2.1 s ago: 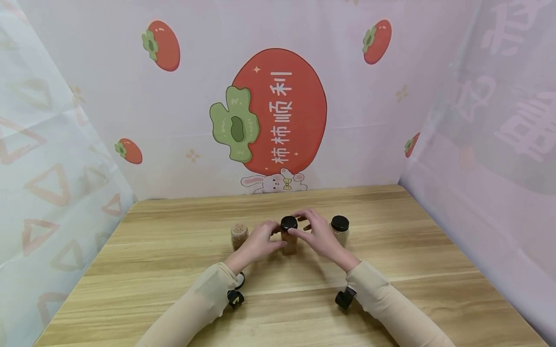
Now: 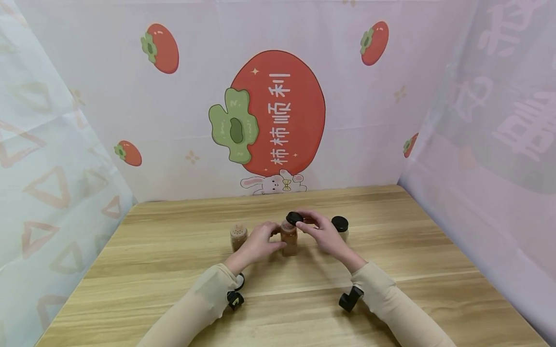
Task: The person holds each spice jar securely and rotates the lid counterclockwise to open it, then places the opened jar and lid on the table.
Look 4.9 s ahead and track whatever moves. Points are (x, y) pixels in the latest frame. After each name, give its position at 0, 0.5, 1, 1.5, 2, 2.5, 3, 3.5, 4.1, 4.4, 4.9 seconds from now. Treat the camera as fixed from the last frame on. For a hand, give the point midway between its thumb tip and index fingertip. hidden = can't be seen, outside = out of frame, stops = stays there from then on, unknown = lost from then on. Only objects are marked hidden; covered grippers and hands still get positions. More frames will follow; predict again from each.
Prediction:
black spice jar lid: (295, 218) (296, 218) (296, 216) (297, 218) (298, 220) (302, 226) (305, 235) (304, 245) (301, 256) (298, 259) (296, 265)
right hand: (296, 219) (297, 218) (298, 216) (300, 218) (299, 219) (304, 225) (307, 235) (307, 243) (301, 256) (299, 260) (295, 268)

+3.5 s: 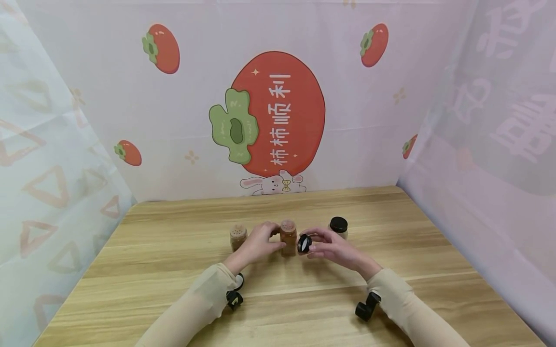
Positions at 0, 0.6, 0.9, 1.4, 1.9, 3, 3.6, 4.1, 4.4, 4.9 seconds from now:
black spice jar lid: (304, 245) (301, 256) (298, 259) (296, 265) (295, 266) (292, 273) stops
right hand: (306, 243) (301, 257) (298, 260) (295, 268) (294, 269) (291, 277) (291, 278) (291, 277) (295, 273) (305, 264)

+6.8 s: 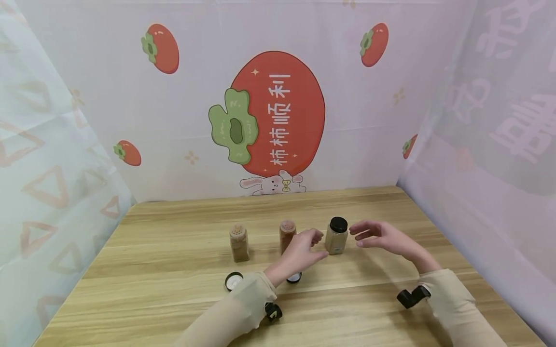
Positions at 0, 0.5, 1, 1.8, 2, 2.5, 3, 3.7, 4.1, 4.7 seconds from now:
right hand: (355, 238) (352, 226) (344, 223) (340, 225) stops

